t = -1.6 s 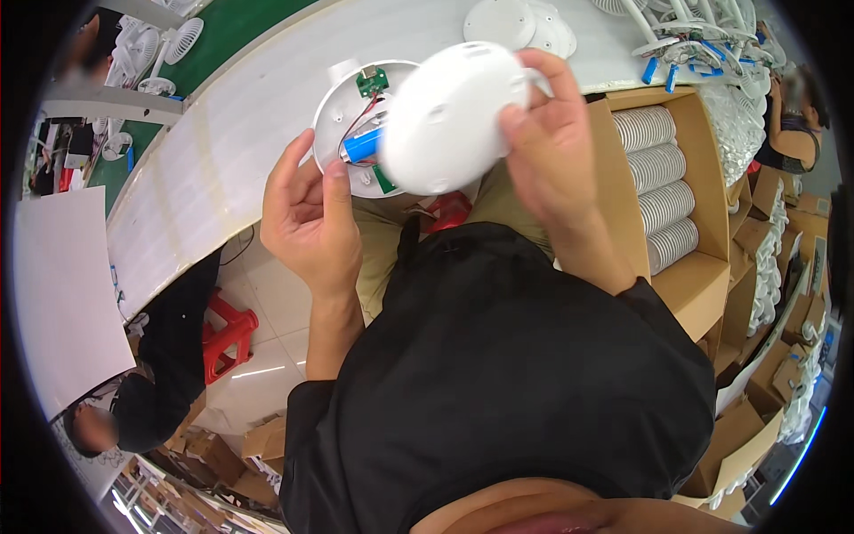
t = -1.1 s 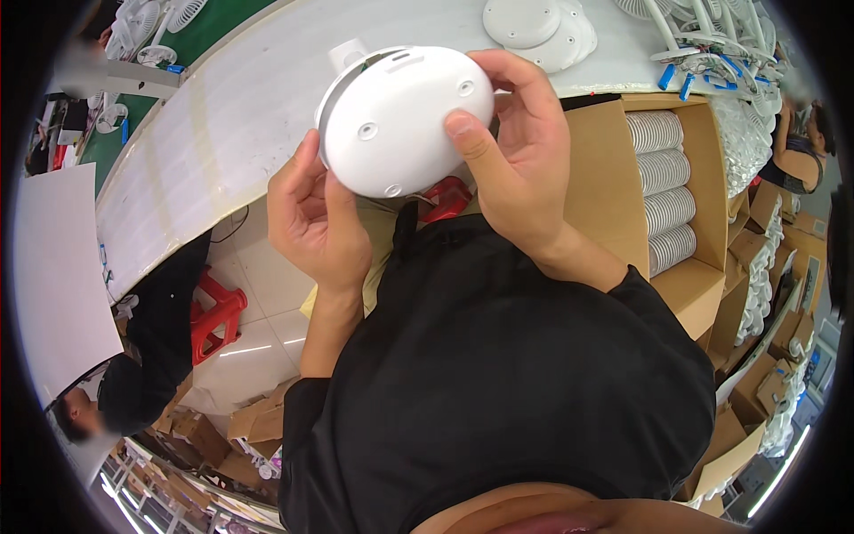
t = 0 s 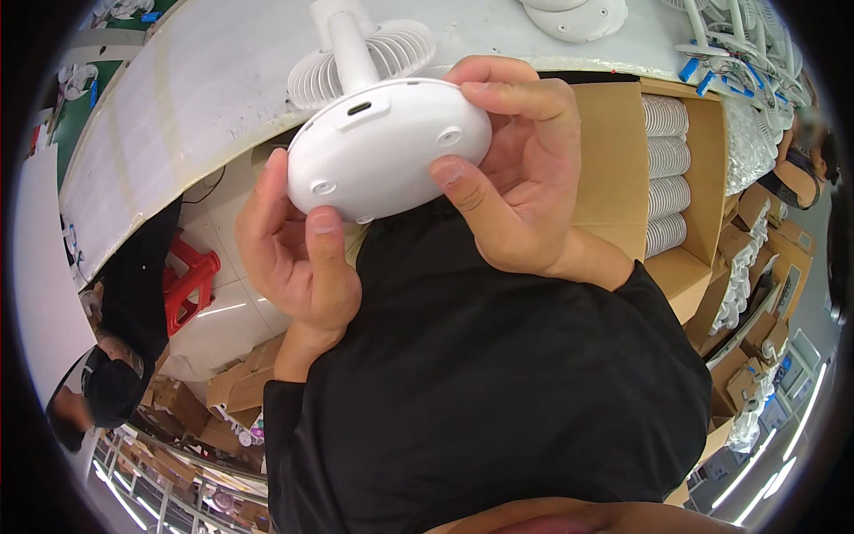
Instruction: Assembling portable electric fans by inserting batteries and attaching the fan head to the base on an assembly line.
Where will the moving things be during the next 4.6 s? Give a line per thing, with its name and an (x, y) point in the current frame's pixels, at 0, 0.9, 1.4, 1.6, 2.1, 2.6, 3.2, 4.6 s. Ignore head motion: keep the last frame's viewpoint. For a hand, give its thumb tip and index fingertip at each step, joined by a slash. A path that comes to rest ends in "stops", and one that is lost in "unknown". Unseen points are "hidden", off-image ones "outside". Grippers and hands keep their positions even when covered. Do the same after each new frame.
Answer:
white portable fan: (363, 83) (447, 9) (482, 27) (487, 31) (499, 22) (510, 60) (515, 52) (481, 36)
round white base cover: (388, 151) (356, 102) (382, 136) (362, 108) (378, 131) (378, 155) (401, 138) (389, 150)
left hand: (323, 214)/(267, 153) (156, 136)/(228, 108) (347, 400)/(445, 233) (146, 238)/(333, 159) (258, 473)/(425, 328) (207, 364)/(398, 278) (267, 298)/(416, 221) (198, 383)/(228, 178)
right hand: (433, 174)/(468, 95) (379, 224)/(345, 137) (463, 286)/(377, 131) (449, 281)/(391, 101) (420, 329)/(332, 97) (419, 325)/(353, 87) (435, 345)/(358, 73) (398, 295)/(287, 70)

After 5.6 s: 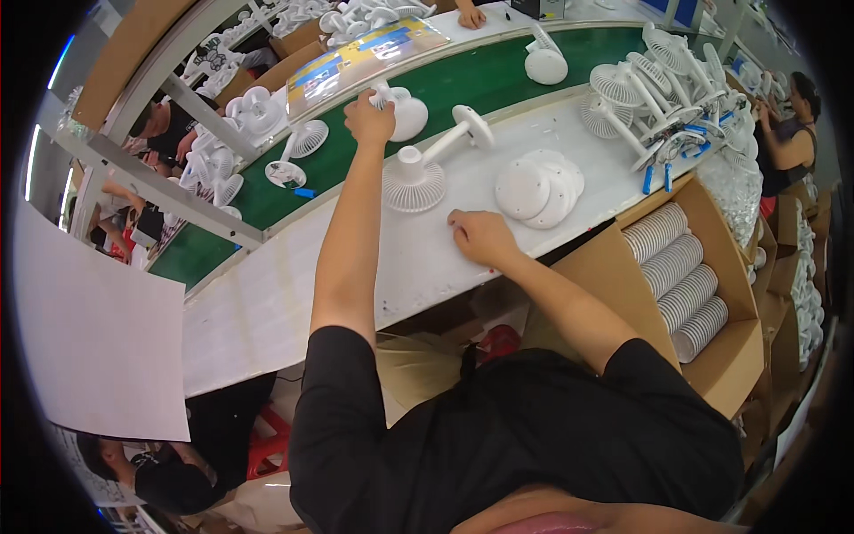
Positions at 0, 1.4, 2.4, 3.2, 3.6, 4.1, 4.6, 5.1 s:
white portable fan: (398, 112) (447, 86) stops
white portable fan: (432, 160) (197, 316) (195, 308) stops
white portable fan: (296, 154) (296, 154) (296, 154) (330, 143) (347, 160) (417, 238) (423, 286) (417, 270)
left hand: (401, 107)/(392, 97) (188, 322)/(185, 331) (292, 323)/(286, 314) (307, 159)/(300, 150) (329, 168)/(329, 160) (397, 245)/(394, 237) (426, 297)/(412, 292) (423, 276)/(411, 276)
right hand: (464, 229)/(460, 221) (449, 226)/(444, 224) (492, 214)/(487, 210) (463, 233)/(463, 228) (468, 227)/(465, 222) (488, 215)/(472, 205) (465, 272)/(457, 271) (460, 271)/(449, 265)

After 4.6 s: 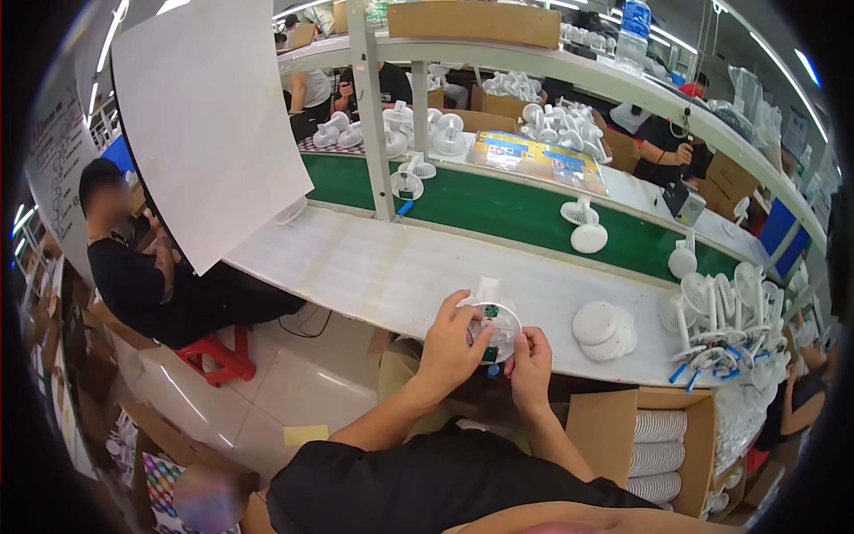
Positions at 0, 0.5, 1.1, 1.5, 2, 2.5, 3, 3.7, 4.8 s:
white portable fan: (491, 324) (497, 310) (489, 286) (477, 302) (481, 307) (538, 306) (550, 301) (498, 294) (473, 303)
left hand: (488, 333)/(481, 322) (496, 317)/(489, 311) (476, 290)/(479, 276) (469, 284)/(470, 269) (464, 284)/(470, 275) (492, 289)/(500, 279) (512, 298)/(519, 287) (488, 284)/(484, 278) (457, 288)/(463, 282)
right hand: (520, 340)/(514, 337) (521, 333)/(515, 326) (500, 291)/(502, 274) (489, 284)/(486, 273) (487, 280)/(492, 253) (550, 335)/(545, 335) (579, 314)/(582, 310) (522, 293)/(523, 278) (544, 306)/(559, 281)

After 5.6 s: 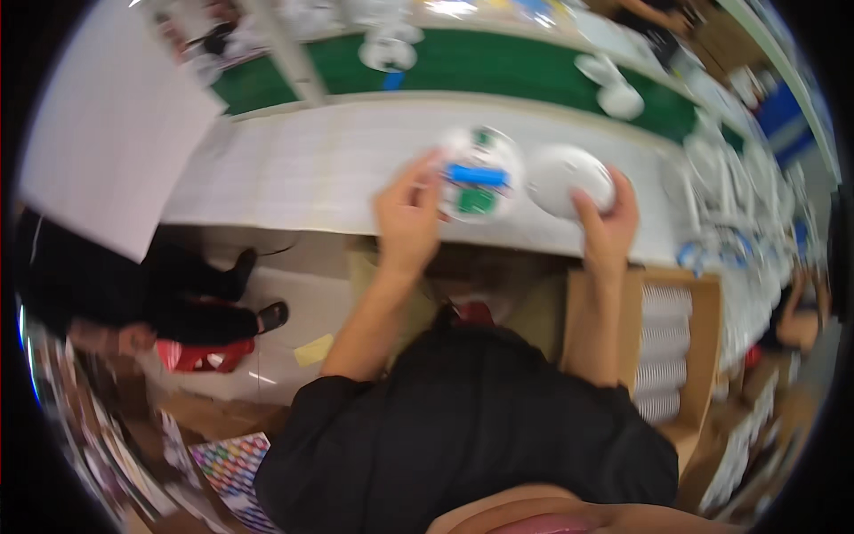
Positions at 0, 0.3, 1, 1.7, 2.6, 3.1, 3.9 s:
white portable fan: (476, 174) (453, 178) (429, 163) (428, 199) (430, 218) (427, 211) (417, 208)
round white base cover: (570, 182) (542, 203) (430, 193) (427, 228) (422, 258) (400, 262) (340, 264)
left hand: (436, 180)/(437, 155) (422, 187)/(412, 152) (400, 211)/(393, 176) (410, 247)/(404, 218) (410, 272)/(407, 242) (368, 245)/(405, 248) (277, 223)/(318, 209)
right hand: (578, 194)/(598, 167) (546, 205)/(560, 169) (449, 187)/(457, 148) (439, 235)/(442, 199) (418, 276)/(420, 244) (407, 274)/(411, 248) (386, 268)/(367, 209)

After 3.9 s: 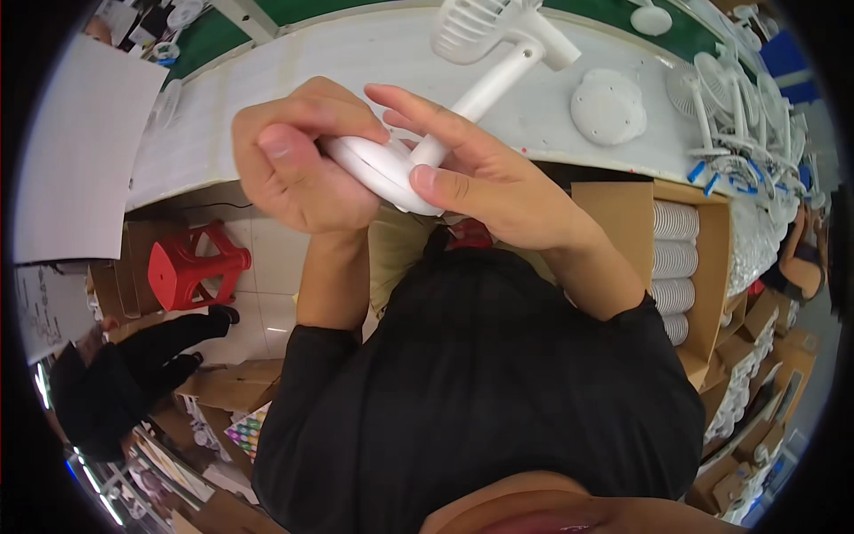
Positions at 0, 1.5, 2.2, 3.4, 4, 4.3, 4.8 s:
white portable fan: (460, 100) (529, 142) (515, 134) (507, 39) outside outside outside
round white base cover: (374, 176) (397, 201) (384, 215) (476, 72) outside outside outside
white portable fan: hidden hidden hidden (617, 16) (617, 16) (617, 16) (645, 21)
left hand: (277, 133)/(331, 108) (318, 105)/(395, 135) (311, 143)/(383, 161) (402, 110)/(406, 105) (417, 123)/(423, 121) (451, 121)/(453, 120) (477, 100)/(474, 100)
right hand: (417, 179)/(382, 113) (438, 238)/(416, 107) (402, 246)/(392, 100) (483, 104)/(487, 81) outside outside (647, 10)/(648, 5)

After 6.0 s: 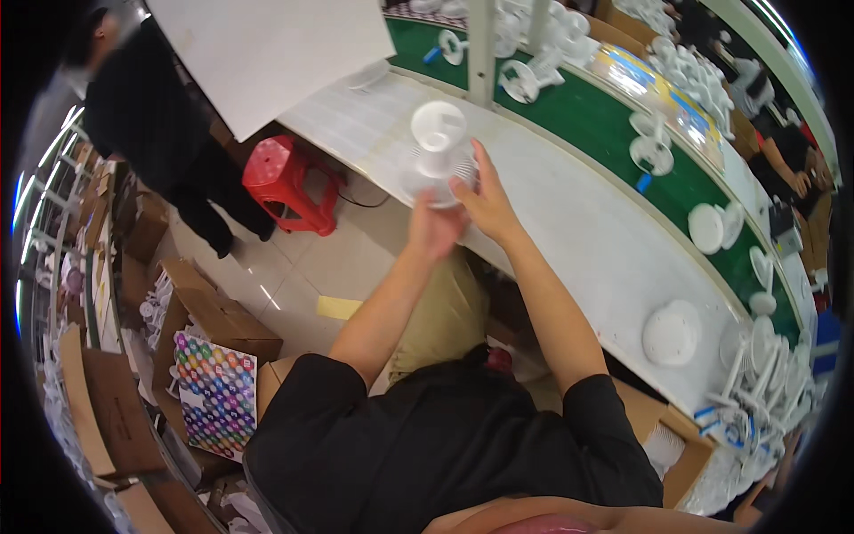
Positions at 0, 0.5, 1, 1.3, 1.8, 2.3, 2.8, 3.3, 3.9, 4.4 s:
white portable fan: (368, 76) (368, 76) (347, 92) (336, 101) (271, 149) (207, 138) (193, 132) (195, 147) (148, 156) (148, 156)
white portable fan: (442, 154) (452, 147) (460, 150) (468, 150) (472, 150) (474, 153) (426, 152) (316, 191) (251, 204) (208, 171)
left hand: (442, 191)/(458, 177) (368, 99)/(357, 93) (376, 78)/(361, 69) (340, 117)/(334, 102) (291, 155)/(280, 150) (213, 145)/(208, 144) (193, 141)/(190, 143) (204, 141)/(207, 134) (243, 215)/(250, 201) (221, 190)/(223, 186)
right hand: (453, 184)/(464, 150) (461, 157)/(474, 153) (460, 178)/(477, 149) (472, 176)/(486, 147) (480, 174)/(492, 146) (479, 176)/(493, 152) (450, 160)/(445, 159) (335, 184)/(328, 192) (272, 166)/(279, 176) (488, 202)/(487, 198)

